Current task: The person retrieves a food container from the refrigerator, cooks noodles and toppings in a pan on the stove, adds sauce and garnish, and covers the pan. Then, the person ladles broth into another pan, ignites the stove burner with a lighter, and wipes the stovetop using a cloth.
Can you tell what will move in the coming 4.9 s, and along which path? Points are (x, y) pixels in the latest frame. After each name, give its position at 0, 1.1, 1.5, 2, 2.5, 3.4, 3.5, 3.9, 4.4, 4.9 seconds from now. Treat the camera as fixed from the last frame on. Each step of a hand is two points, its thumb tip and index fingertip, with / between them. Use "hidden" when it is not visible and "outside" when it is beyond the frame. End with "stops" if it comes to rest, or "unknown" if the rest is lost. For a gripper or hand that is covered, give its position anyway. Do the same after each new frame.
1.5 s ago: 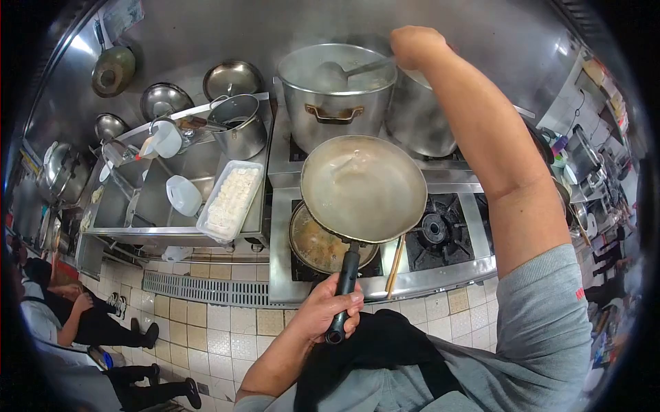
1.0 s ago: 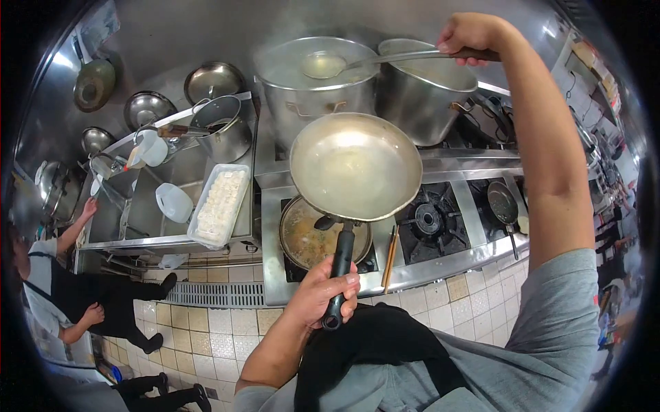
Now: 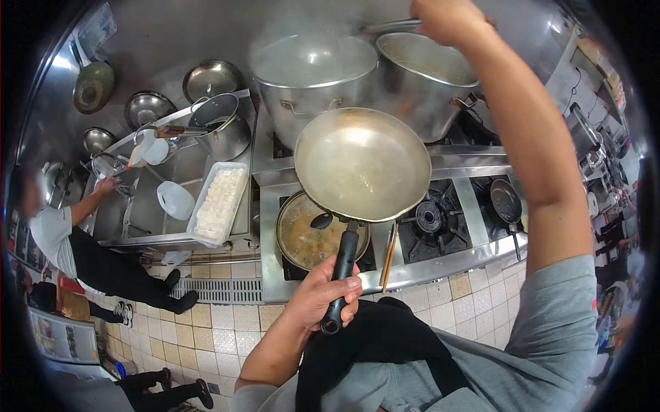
silver frying pan with black handle: (362, 168) (359, 170) (356, 177) (342, 186) (362, 183) (455, 223) (455, 228) (450, 219) (445, 216) (445, 216)
long steel ladle with wooden grip: (384, 28) (434, 68) (419, 28) (365, 62) (417, 56) (510, 202) (509, 213) (491, 235) (476, 232) (475, 233)
left hand: (358, 280)/(354, 271) (354, 276)/(352, 268) (350, 289)/(348, 278) (335, 294)/(333, 284) (354, 286)/(349, 279) (453, 290)/(448, 287) (453, 289)/(449, 286) (452, 282)/(448, 279) (446, 280)/(439, 275) (389, 282)/(380, 273)
right hand: (433, 25)/(430, 21) (531, 80)/(523, 66) (494, 41)/(488, 28) (393, 45)/(395, 43) (484, 62)/(480, 67) (542, 250)/(543, 241) (529, 260)/(529, 255) (500, 267)/(497, 266) (493, 268)/(495, 264) (459, 370)/(460, 370)

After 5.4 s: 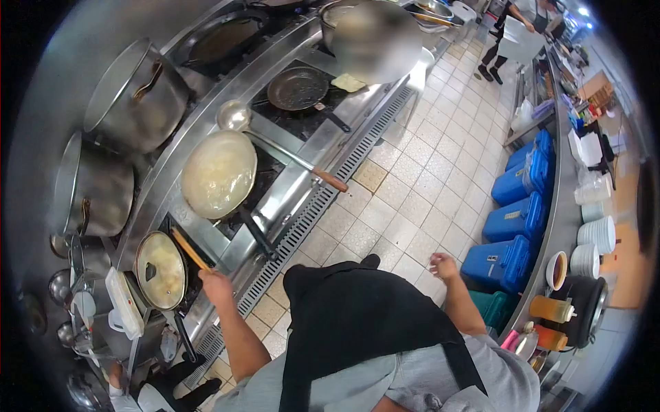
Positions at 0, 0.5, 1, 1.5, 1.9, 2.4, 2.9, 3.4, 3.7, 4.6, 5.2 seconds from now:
pair of wooden chopsticks: (192, 252) (284, 110) (287, 107) (291, 105) stops
long orange lighter: hidden hidden hidden hidden hidden (587, 378) (595, 347) (425, 142) (322, 166) (311, 185) (400, 248)
left hand: (214, 268)/(210, 270) (285, 122)/(288, 121) unknown
right hand: (431, 259)/(430, 257) (439, 278)/(439, 279) unknown

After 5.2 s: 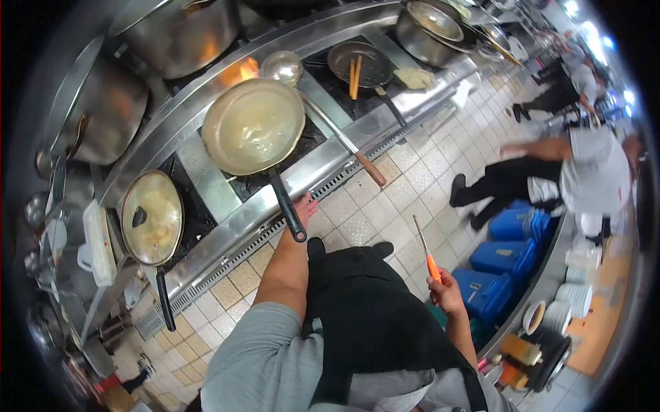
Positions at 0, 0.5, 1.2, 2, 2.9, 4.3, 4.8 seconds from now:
long steel ladle with wooden grip: (327, 119) (327, 119) (327, 119) (327, 119) (327, 119) (286, 95) (285, 104)
long orange lighter: (430, 260) (483, 310) outside hidden hidden hidden hidden
pale yellow cloth: (415, 78) (415, 78) (415, 78) (415, 78) (415, 78) (328, 39) (307, 75)
left hand: (308, 193)/(306, 192) (303, 194)/(299, 197) (394, 261)/(381, 250) (298, 277)/(289, 275) (355, 190)/(341, 189) (364, 173)/(356, 178) (363, 190)/(354, 190)
right hand: (428, 279)/(429, 270) (468, 331)/(477, 317) outside (520, 308)/(525, 298) (429, 102)/(429, 85) (329, 34)/(330, 34) (297, 91)/(292, 91)

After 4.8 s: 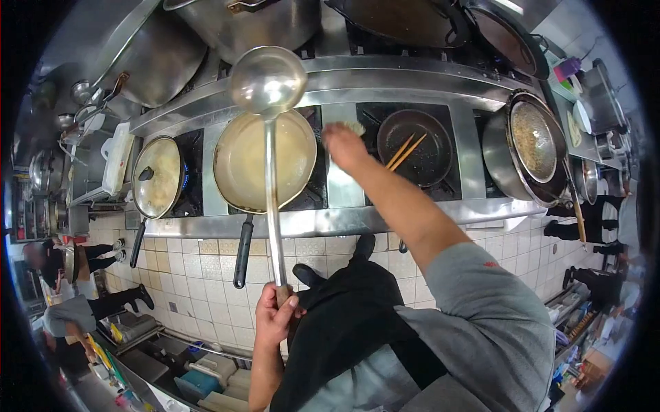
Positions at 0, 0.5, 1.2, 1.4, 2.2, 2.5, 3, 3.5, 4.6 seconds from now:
long steel ladle with wooden grip: (271, 180) (330, 190) (338, 126) stops
pale yellow cloth: (351, 129) (358, 252) (304, 220) (217, 183) (212, 136) (215, 150) (207, 182) (198, 120) (201, 244)
left hand: (293, 298)/(288, 291) (322, 275)/(319, 267) (290, 282)/(280, 266) (247, 316)/(242, 309) (233, 339)/(232, 337) (222, 341)/(222, 338) (178, 310)/(181, 309) (194, 330)/(199, 330) (183, 318)/(185, 316)
right hand: (331, 141)/(328, 136) (365, 250)/(358, 241) (327, 223)/(308, 203) (232, 194)/(201, 166) (205, 137)/(206, 123) (207, 149)/(212, 145) (199, 180)/(196, 170) (198, 127)/(198, 125) (206, 252)/(198, 245)

